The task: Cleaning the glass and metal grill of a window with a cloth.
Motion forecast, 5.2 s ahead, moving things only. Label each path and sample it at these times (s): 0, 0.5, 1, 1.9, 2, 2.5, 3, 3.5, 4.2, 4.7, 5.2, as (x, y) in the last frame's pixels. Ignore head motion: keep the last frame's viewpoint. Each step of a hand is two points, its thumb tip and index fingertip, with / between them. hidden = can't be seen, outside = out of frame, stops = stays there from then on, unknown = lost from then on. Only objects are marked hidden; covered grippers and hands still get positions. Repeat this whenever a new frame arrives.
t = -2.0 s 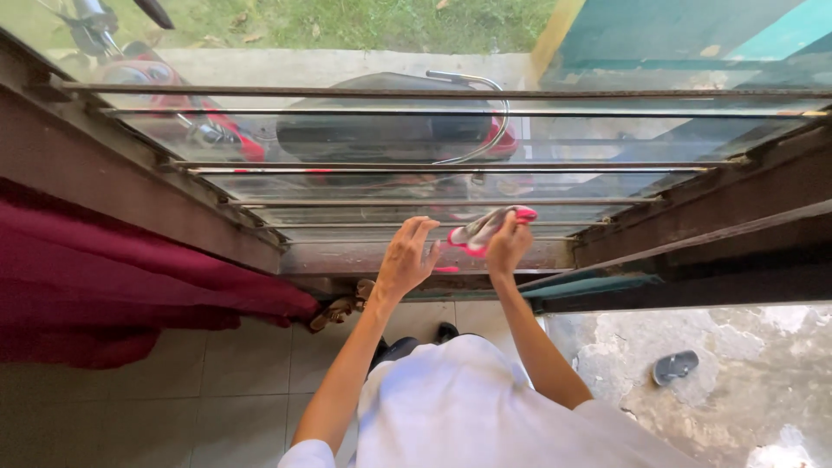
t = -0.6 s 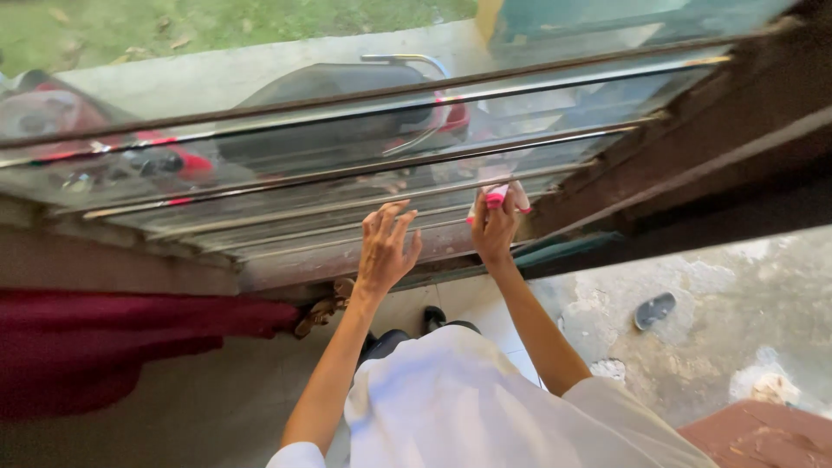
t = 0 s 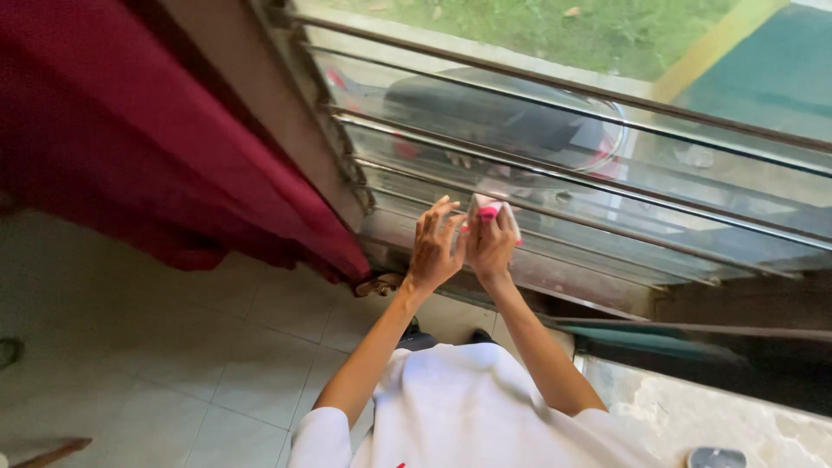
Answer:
white cloth with pink trim: (491, 208) (386, 184) (410, 193) (574, 247) (570, 241) (603, 221) (587, 217) (474, 183) (432, 145) (423, 111) (439, 142)
left hand: (463, 234)/(463, 217) (372, 221)/(366, 200) (409, 210)/(393, 187) (486, 214)/(478, 200) (491, 215)/(484, 201) (522, 218)/(529, 183) (521, 212)/(529, 173) (497, 230)/(499, 189) (414, 231)/(400, 187) (439, 234)/(431, 184) (442, 226)/(432, 189)
right hand: (476, 215)/(479, 205) (376, 200)/(379, 187) (409, 214)/(409, 203) (590, 235)/(589, 236) (594, 237)/(594, 236) (560, 224)/(571, 208) (563, 226)/(578, 209) (464, 210)/(472, 177) (418, 174)/(403, 147) (412, 149)/(413, 106) (443, 168)/(434, 137)

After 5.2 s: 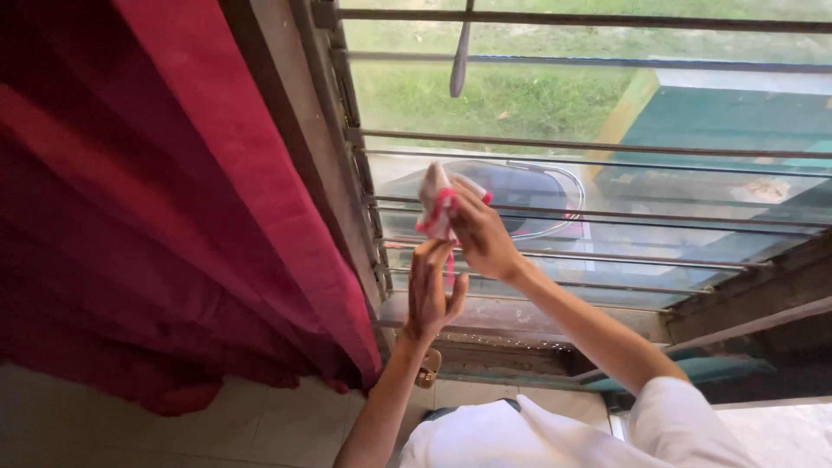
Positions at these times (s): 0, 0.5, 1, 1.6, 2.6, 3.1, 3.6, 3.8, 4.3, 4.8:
white cloth with pink trim: (445, 202) (495, 230) (492, 234) (575, 138) (726, 146) (829, 135) outside outside outside outside
left hand: (464, 271)/(449, 240) (493, 215)/(484, 201) (492, 221)/(490, 236) (567, 181)/(574, 162) (686, 214)/(737, 138) (749, 212)/(806, 139) (787, 230)/(786, 152) (789, 237)/(786, 156) outside (794, 240)/(819, 152)
right hand: (453, 222)/(440, 198) (516, 191)/(500, 178) (516, 184)/(525, 175) (705, 153)/(722, 166) (823, 172)/outside outside outside outside outside outside

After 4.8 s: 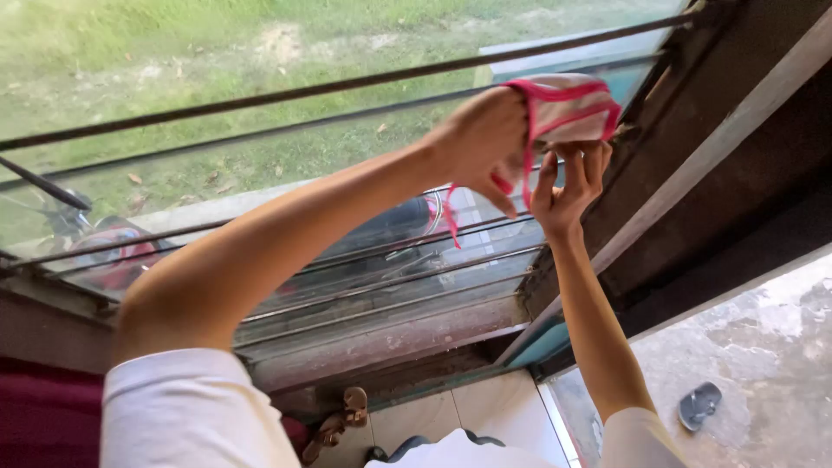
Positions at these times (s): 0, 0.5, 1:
white cloth with pink trim: (562, 117) (398, 171) (318, 193)
left hand: (504, 225)/(501, 132) (392, 261)/(358, 186) (311, 272)/(283, 196)

